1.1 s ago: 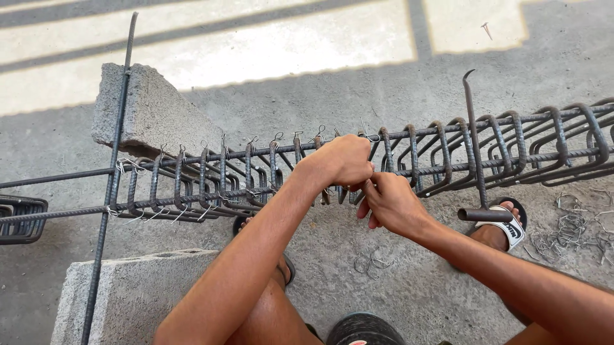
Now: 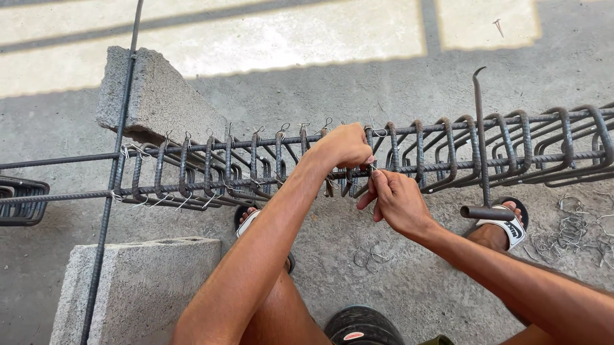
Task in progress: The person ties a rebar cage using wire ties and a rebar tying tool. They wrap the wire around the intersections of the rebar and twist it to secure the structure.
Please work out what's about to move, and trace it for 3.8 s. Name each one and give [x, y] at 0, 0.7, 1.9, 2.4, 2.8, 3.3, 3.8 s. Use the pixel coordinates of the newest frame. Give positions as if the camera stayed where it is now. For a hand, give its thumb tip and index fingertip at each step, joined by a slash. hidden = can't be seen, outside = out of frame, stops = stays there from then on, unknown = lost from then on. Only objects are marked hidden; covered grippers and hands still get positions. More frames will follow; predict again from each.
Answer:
T-handled metal rebar tying hook: [482, 145] [487, 141] [459, 219] [455, 242] [442, 237] [409, 236] [408, 248]
thin silver wire tie: [371, 169] [378, 166] [387, 164] [384, 165] stops
left hand: [365, 162]/[365, 167] [376, 159]/[370, 159] [387, 157]/[378, 159] [377, 156]/[376, 159] [378, 153]/[371, 160] [374, 154]/[366, 158] [367, 155]/[366, 157]
right hand: [375, 175]/[370, 198] [478, 192]/[512, 157] [511, 269]/[507, 224] [495, 287]/[495, 276] [471, 280]/[458, 272] [427, 274]/[420, 278] [426, 283]/[410, 285]

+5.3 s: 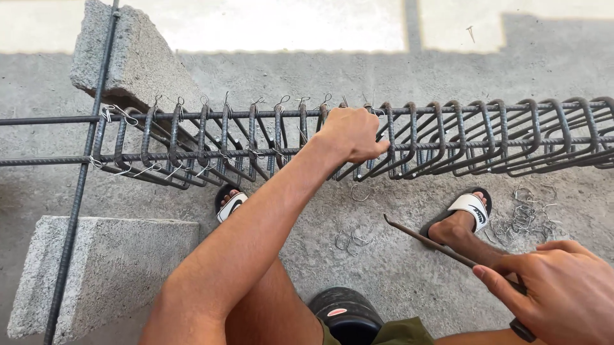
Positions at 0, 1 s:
T-handled metal rebar tying hook: [457, 257] [449, 241]
right hand: [477, 272]/[502, 290] [469, 252]/[501, 281]

